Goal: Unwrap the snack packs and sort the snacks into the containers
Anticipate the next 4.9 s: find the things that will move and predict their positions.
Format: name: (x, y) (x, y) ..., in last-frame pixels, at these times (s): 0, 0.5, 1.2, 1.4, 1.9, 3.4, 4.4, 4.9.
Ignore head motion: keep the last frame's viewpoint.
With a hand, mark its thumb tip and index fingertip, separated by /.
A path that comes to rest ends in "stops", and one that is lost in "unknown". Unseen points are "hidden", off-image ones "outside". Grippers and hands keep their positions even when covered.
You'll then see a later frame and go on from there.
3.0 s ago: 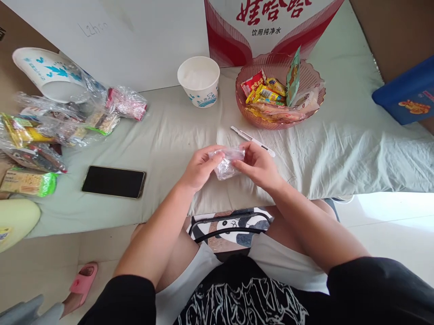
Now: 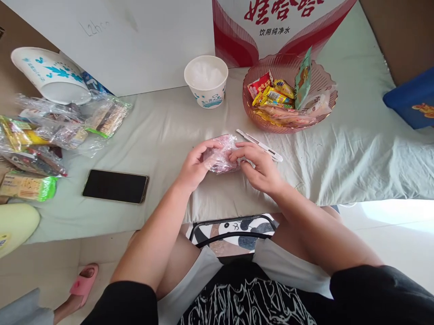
red snack packets: (218, 156) (200, 140) (215, 146) (214, 148) (227, 161) (229, 156) (232, 160) (229, 160)
clear plastic wrap: (221, 153) (205, 141) (218, 146) (218, 148) (225, 157) (221, 156) (230, 195) (223, 193)
white craft knife: (259, 144) (256, 143) (240, 155) (235, 155) (251, 147) (251, 151) stops
left hand: (223, 157)/(220, 150) (209, 148)/(198, 136) (226, 159)/(210, 137) (227, 158)/(207, 137) (211, 149)/(201, 143) (187, 151)/(184, 143) (203, 189)/(194, 192) (218, 157)/(213, 163)
right hand: (242, 165)/(230, 166) (259, 152)/(259, 144) (233, 162)/(233, 160) (233, 164)/(231, 166) (256, 152)/(251, 141) (264, 153)/(257, 144) (254, 178)/(252, 183) (232, 173)/(222, 151)

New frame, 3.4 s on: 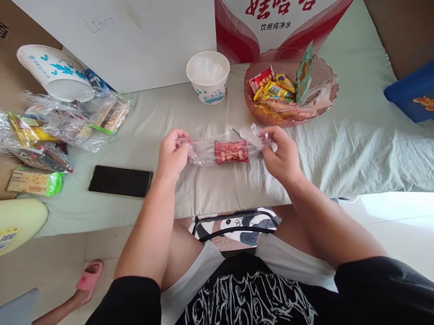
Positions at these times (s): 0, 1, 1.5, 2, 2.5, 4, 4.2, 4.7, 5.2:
red snack packets: (231, 151) (234, 155) (231, 154) (227, 161) (249, 148) (269, 80) stops
clear plastic wrap: (224, 149) (229, 180) (228, 183) (225, 191) (217, 185) (231, 176) (232, 175) (216, 162) (224, 162)
left hand: (190, 146)/(187, 138) (207, 181)/(197, 185) (220, 151)/(216, 157) (222, 149)/(215, 151) (196, 146)/(193, 148) (203, 179)/(202, 142) (200, 164)/(194, 138) (183, 136)/(177, 135) (191, 145)/(187, 142)
right hand: (265, 147)/(258, 138) (256, 172)/(254, 177) (234, 167)/(224, 146) (232, 170)/(223, 152) (243, 155)/(240, 139) (259, 138)/(261, 142) (265, 130)/(269, 135) (246, 149)/(254, 139) (267, 131)/(264, 139)

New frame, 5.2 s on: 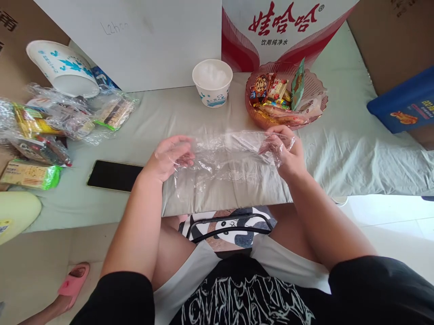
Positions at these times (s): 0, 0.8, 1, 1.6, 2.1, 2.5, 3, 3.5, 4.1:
clear plastic wrap: (224, 161) (225, 156) (235, 159) (225, 208) (229, 154) (235, 168) (233, 164) (229, 164) (223, 166)
left hand: (194, 144)/(189, 141) (181, 140)/(175, 139) (174, 135)/(173, 138) (207, 166)/(210, 151) (221, 168)/(221, 144) (237, 191)/(223, 140) (234, 179)/(218, 171) (233, 165)/(226, 158) (223, 173)/(210, 130)
right hand: (265, 133)/(262, 141) (271, 129)/(270, 133) (285, 127)/(280, 134) (229, 174)/(225, 155) (232, 154)/(237, 156) (237, 151)/(241, 151) (237, 150)/(244, 153) (235, 155)/(241, 157) (235, 150)/(244, 154)

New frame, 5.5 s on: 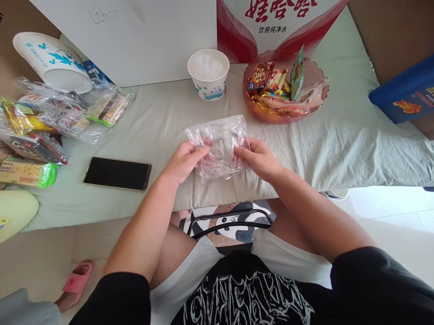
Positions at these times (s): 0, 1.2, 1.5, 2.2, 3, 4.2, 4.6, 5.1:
clear plastic wrap: (218, 147) (228, 153) (223, 156) (213, 79) (208, 69) stops
green-edged cracker packets: (110, 107) (110, 107) (110, 107) (110, 107) (107, 113) (218, 146) (224, 145) (229, 163)
clear plastic wrap: (106, 110) (106, 110) (106, 110) (106, 110) (101, 118) (215, 133) (221, 125) (242, 151)
left hand: (215, 151)/(210, 147) (235, 161)/(230, 161) (218, 152)/(220, 160) (200, 140)/(201, 150) (202, 158)/(192, 163) (223, 139)/(224, 141) (232, 165)/(240, 147) (233, 180)/(233, 168)
right hand: (230, 150)/(235, 153) (229, 157)/(234, 155) (226, 157)/(236, 158) (202, 84)/(204, 90) (107, 116)/(106, 95) (227, 165)/(224, 159) (225, 153)/(239, 136) (227, 157)/(222, 144)

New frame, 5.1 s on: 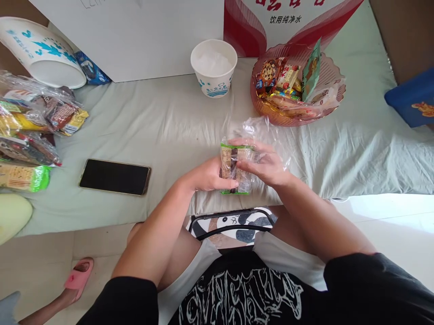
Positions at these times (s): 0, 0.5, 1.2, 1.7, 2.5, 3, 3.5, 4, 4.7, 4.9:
white craft knife: hidden hidden (254, 142) (244, 149) (255, 138) (262, 145) stops
green-edged cracker packets: (235, 168) (234, 153) (199, 126) (215, 127) (210, 136) (220, 152) (223, 160) (222, 160) (221, 163) (222, 165)
clear plastic wrap: (250, 155) (236, 152) (202, 124) (219, 127) (216, 130) (218, 144) (205, 151) (205, 154) (211, 167) (212, 169)
left hand: (240, 187)/(240, 174) (239, 162)/(227, 128) (209, 139)/(200, 135) (221, 151)/(221, 151) (223, 149)/(186, 111) (208, 139)/(182, 112) (178, 142)/(177, 128) (178, 134)/(179, 142) (182, 134)/(181, 143) (194, 137)/(190, 148)
right hand: (234, 164)/(228, 147) (239, 159)/(227, 153) (256, 147)/(256, 143) (238, 152)/(237, 161) (256, 143)/(256, 145) (248, 156)/(241, 140) (263, 147)/(259, 146) (241, 159)/(239, 163) (236, 173)/(225, 170) (229, 176)/(222, 155)

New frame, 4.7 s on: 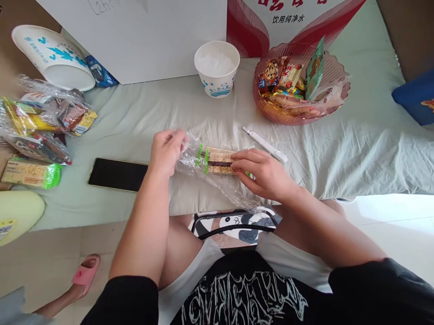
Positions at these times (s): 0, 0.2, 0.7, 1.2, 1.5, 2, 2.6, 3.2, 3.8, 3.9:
green-edged cracker packets: (224, 162) (225, 163) (227, 162) (339, 120) (295, 82) (285, 81) stops
clear plastic wrap: (214, 165) (215, 167) (215, 150) (222, 155) (224, 158) (216, 156) (219, 164) (233, 161) (230, 165) (230, 163)
left hand: (186, 133)/(185, 142) (197, 136)/(194, 147) (184, 117)/(181, 143) (179, 125)/(178, 134) (185, 123)/(182, 134) (184, 125)/(182, 135) (188, 129)/(182, 147) (198, 140)/(194, 141) (190, 136)/(184, 132) (186, 133)/(179, 133)
right hand: (238, 171)/(228, 168) (231, 175)/(225, 154) (229, 171)/(225, 150) (296, 141)/(292, 134) (314, 92)/(319, 44) (302, 88)/(300, 81) (245, 148)/(246, 151) (284, 130)/(294, 130) (266, 147)/(276, 149) (273, 145)/(285, 149)

